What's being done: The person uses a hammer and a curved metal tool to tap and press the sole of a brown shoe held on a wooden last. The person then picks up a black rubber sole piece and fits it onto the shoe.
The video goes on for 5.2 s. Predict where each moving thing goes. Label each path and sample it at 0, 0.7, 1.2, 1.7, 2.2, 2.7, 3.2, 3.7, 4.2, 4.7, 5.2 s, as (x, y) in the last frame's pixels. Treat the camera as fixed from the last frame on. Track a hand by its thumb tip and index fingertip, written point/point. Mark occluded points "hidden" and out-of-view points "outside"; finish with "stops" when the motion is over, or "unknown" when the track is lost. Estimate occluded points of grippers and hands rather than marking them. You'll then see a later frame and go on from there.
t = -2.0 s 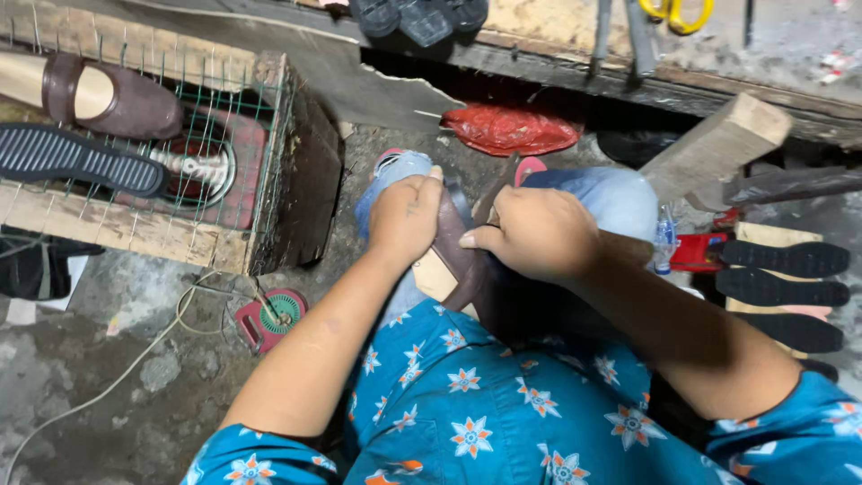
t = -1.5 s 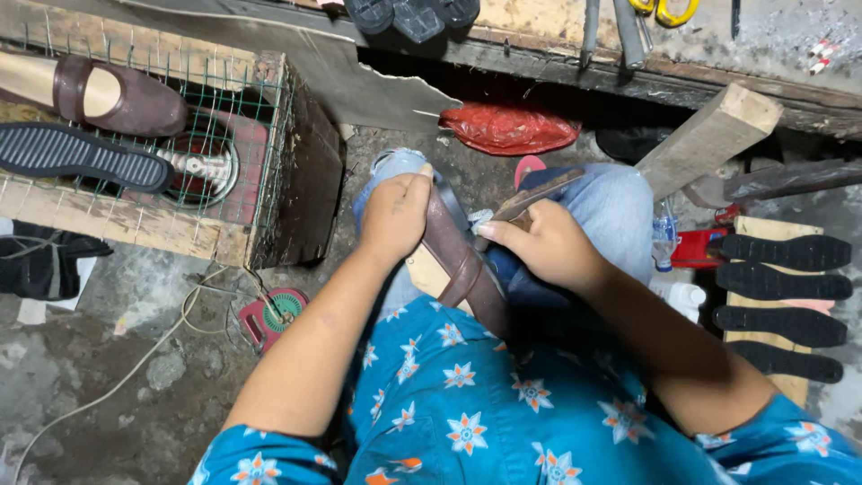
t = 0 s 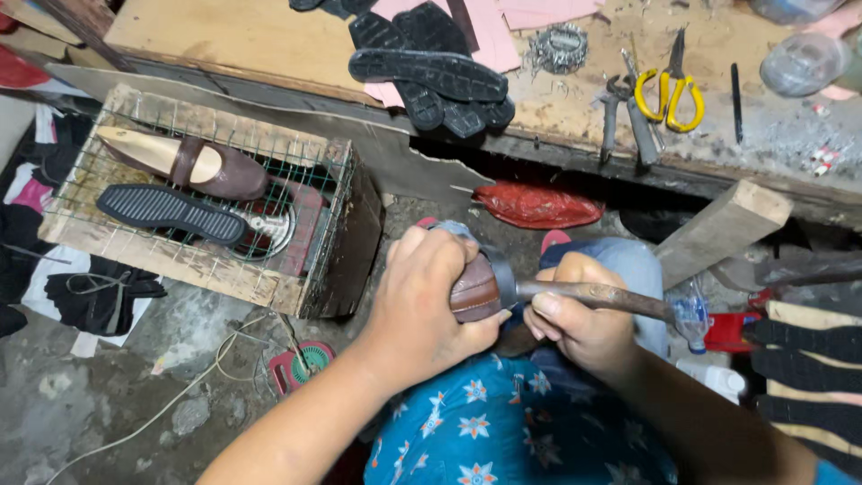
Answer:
brown strap shoe with black sole on a wooden last: (474, 280) (443, 263) (454, 237) (461, 236) (468, 241) (469, 241) (451, 241) (424, 264) (446, 292) (461, 305) (469, 301)
hammer with curved metal head and wooden handle: (576, 295) (531, 332) (537, 322) (545, 304) (523, 310) (525, 297) (513, 309) (546, 270) (531, 290) (541, 315) (529, 272)
left hand: (501, 315)/(477, 249) (426, 261)/(439, 252) (440, 251)/(420, 234) (439, 253)/(420, 234) (441, 214)/(438, 233) (441, 214)/(443, 237) (413, 228)/(428, 246) (406, 208)/(422, 212) (420, 237)/(444, 240) (448, 248)/(462, 263) (463, 249)/(454, 256)
right hand: (543, 294)/(563, 298) (482, 346)/(509, 344) (489, 327)/(503, 329) (496, 315)/(518, 317) (475, 314)/(503, 313) (488, 293)/(510, 299) (476, 321)/(493, 290) (522, 277)/(514, 279) (503, 317)/(506, 318) (501, 337)/(508, 334) (500, 308)/(508, 308)

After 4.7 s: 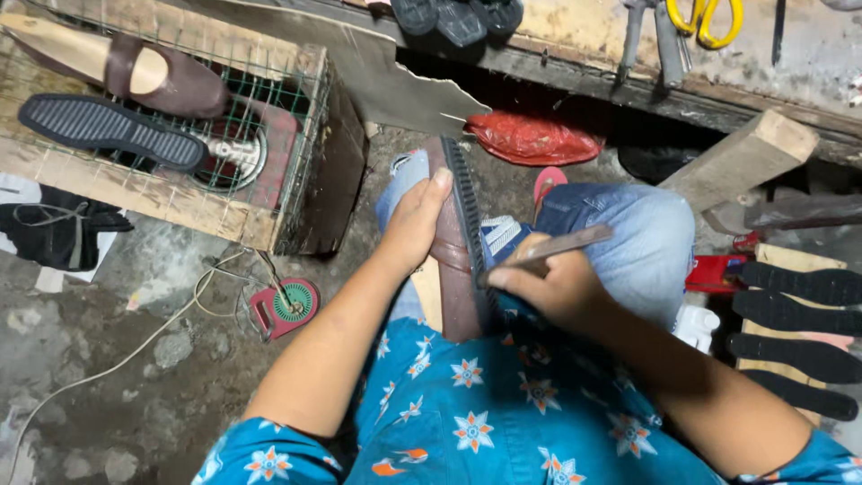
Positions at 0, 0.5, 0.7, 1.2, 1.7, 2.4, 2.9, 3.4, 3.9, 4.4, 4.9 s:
brown strap shoe with black sole on a wooden last: (455, 242) (464, 238) (463, 252) (452, 258) (462, 263) (458, 261) (460, 259) (462, 259) (462, 259) (495, 187) (485, 242)
hammer with curved metal head and wooden handle: (541, 253) (531, 207) (551, 239) (539, 259) (554, 228) (552, 245) (533, 188) (548, 186) (512, 124) (614, 179) (604, 264)
left hand: (442, 179)/(458, 198) (459, 181)/(449, 190) (434, 176)/(459, 173) (410, 159)/(448, 171) (439, 157)/(451, 191) (428, 152)/(445, 173) (436, 150)/(454, 192) (437, 151)/(452, 192) (441, 151)/(459, 188) (528, 246)/(490, 128) (510, 278)/(483, 191)
right hand: (497, 276)/(504, 273) (498, 245)/(506, 245) (509, 262)/(510, 263) (495, 281)/(508, 276) (504, 249)/(510, 248) (505, 248)/(514, 251) (489, 195)/(499, 197) (500, 203)/(509, 207) (470, 153)/(476, 160) (576, 185)/(576, 197) (549, 253)/(562, 250)

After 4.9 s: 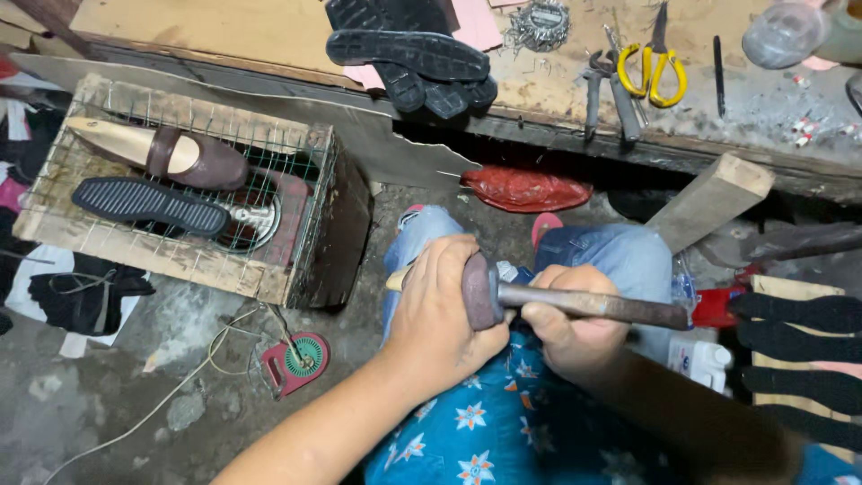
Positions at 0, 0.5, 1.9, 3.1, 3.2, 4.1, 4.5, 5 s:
brown strap shoe with black sole on a wooden last: (477, 290) (455, 303) (423, 234) (517, 264) (512, 261) (496, 269) (478, 248) (495, 250)
hammer with curved metal head and wooden handle: (586, 304) (569, 330) (521, 301) (666, 285) (644, 272) (533, 211) (535, 242) (590, 259)
left hand: (503, 322)/(470, 245) (486, 345)/(458, 274) (431, 248)/(417, 241) (465, 213)/(453, 211) (463, 214)/(453, 210) (455, 219)/(445, 214) (442, 219)/(432, 205) (451, 245)/(435, 225)
right hand: (534, 296)/(547, 293) (506, 338)/(531, 337) (477, 302)/(501, 313) (611, 303)/(619, 300) (592, 295)/(599, 289) (499, 249)/(511, 237) (503, 264)/(509, 254) (589, 316)/(587, 299)

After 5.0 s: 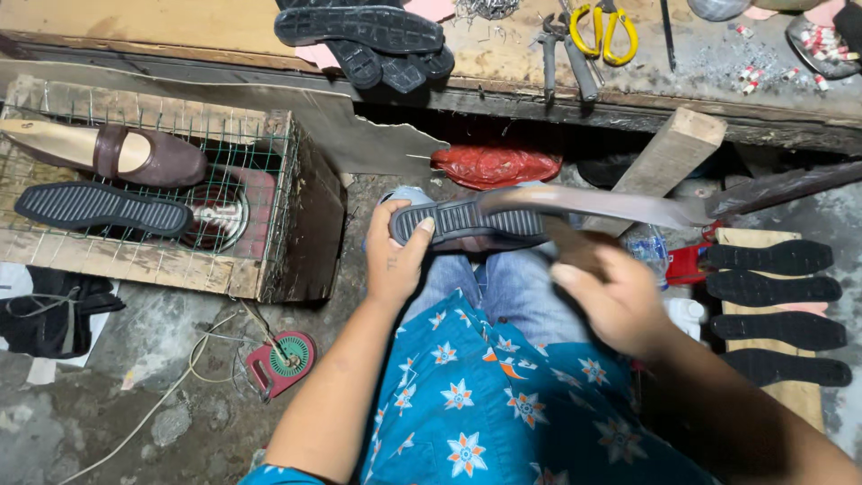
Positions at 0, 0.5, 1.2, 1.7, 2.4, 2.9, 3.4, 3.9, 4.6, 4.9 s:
brown strap shoe with black sole on a wooden last: (471, 225) (481, 223) (478, 222) (484, 218) (484, 222) (489, 219) (497, 223) stops
hammer with curved metal head and wooden handle: (563, 222) (722, 212) (511, 206) (517, 240) (699, 191) (580, 185) (547, 223) (577, 203) (708, 271) outside
left hand: (427, 224)/(409, 206) (427, 229)/(406, 210) (427, 222)/(408, 206) (447, 234)/(434, 204) (458, 262)/(438, 221) (466, 253)/(458, 206) (487, 247)/(489, 170) (481, 242)/(497, 182) (479, 241)/(531, 191) (478, 243)/(529, 190)
right hand: (568, 278)/(565, 262) (553, 281)/(566, 270) (547, 278)/(556, 263) (530, 287)/(552, 275) (595, 296)/(596, 277) (588, 262)/(586, 251) (566, 292)/(572, 280) (595, 273)/(597, 268) (613, 294)/(616, 283) (712, 302)/(684, 288)

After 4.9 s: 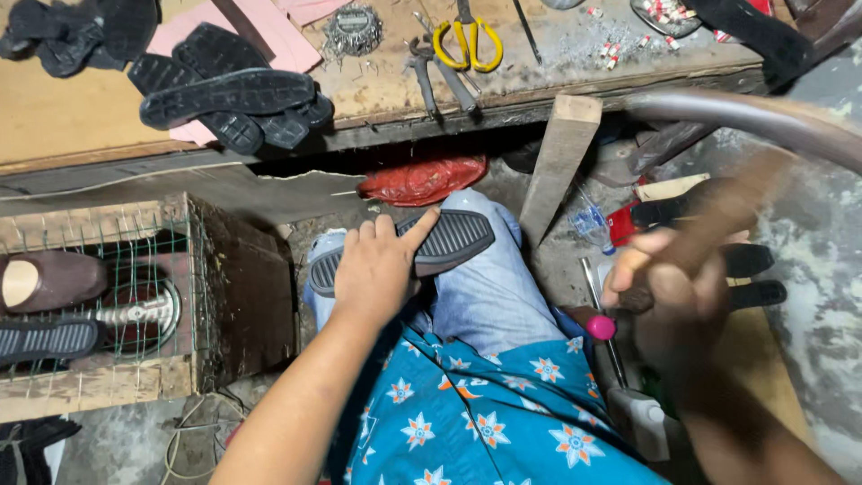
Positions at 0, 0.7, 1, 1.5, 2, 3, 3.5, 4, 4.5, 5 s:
brown strap shoe with black sole on a wooden last: (418, 251) (417, 250) (412, 245) (408, 246) (401, 243) (399, 253) (402, 250) (399, 247) (382, 323) (374, 322)
hammer with curved metal head and wooden handle: (748, 168) (632, 176) (502, 237) (626, 260) (442, 260) (417, 232) (488, 208) (519, 216) (429, 250) (383, 253)
left hand: (405, 269)/(437, 206) (401, 264)/(433, 207) (417, 279)/(411, 195) (337, 254)/(340, 253) (342, 247)/(342, 246) (370, 293)/(336, 257) (372, 292)/(341, 255) (364, 290)/(337, 242) (346, 284)/(346, 266) (354, 284)/(350, 271)
right hand: (621, 271)/(600, 261) (571, 276)/(558, 265) (525, 304)/(537, 300) (504, 293)/(510, 277) (469, 292)/(485, 273) (458, 298)/(469, 293) (466, 315)/(449, 289) (492, 277)/(479, 264) (411, 276)/(418, 280) (373, 292)/(390, 280)

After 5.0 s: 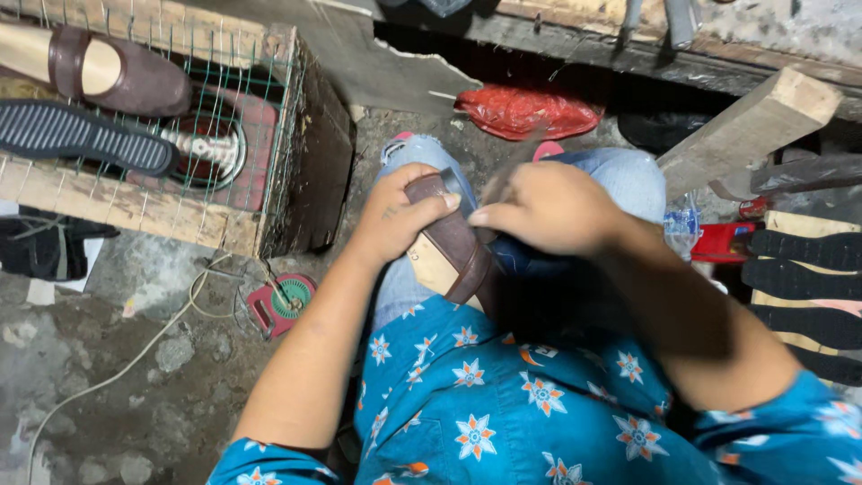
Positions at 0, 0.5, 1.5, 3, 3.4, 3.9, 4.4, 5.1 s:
brown strap shoe with black sole on a wooden last: (455, 249) (459, 257) (480, 241) (477, 237) (479, 238) (474, 236) stops
hammer with curved metal head and wooden handle: (501, 182) (531, 206) (621, 248) (559, 270) (574, 262) (533, 250) (537, 240) (535, 239)
left hand: (451, 203)/(447, 186) (434, 189)/(434, 184) (439, 180)/(436, 178) (446, 176)/(442, 173) (445, 178)/(444, 173) (436, 167)/(440, 170) (435, 152)/(442, 176) (442, 152)/(443, 177)
right hand: (476, 221)/(493, 213) (500, 228)/(493, 237) (601, 278)/(591, 266) (542, 269)/(527, 237) (563, 276)/(551, 248) (513, 254)/(497, 209) (513, 231)/(496, 200) (518, 233)/(497, 202)

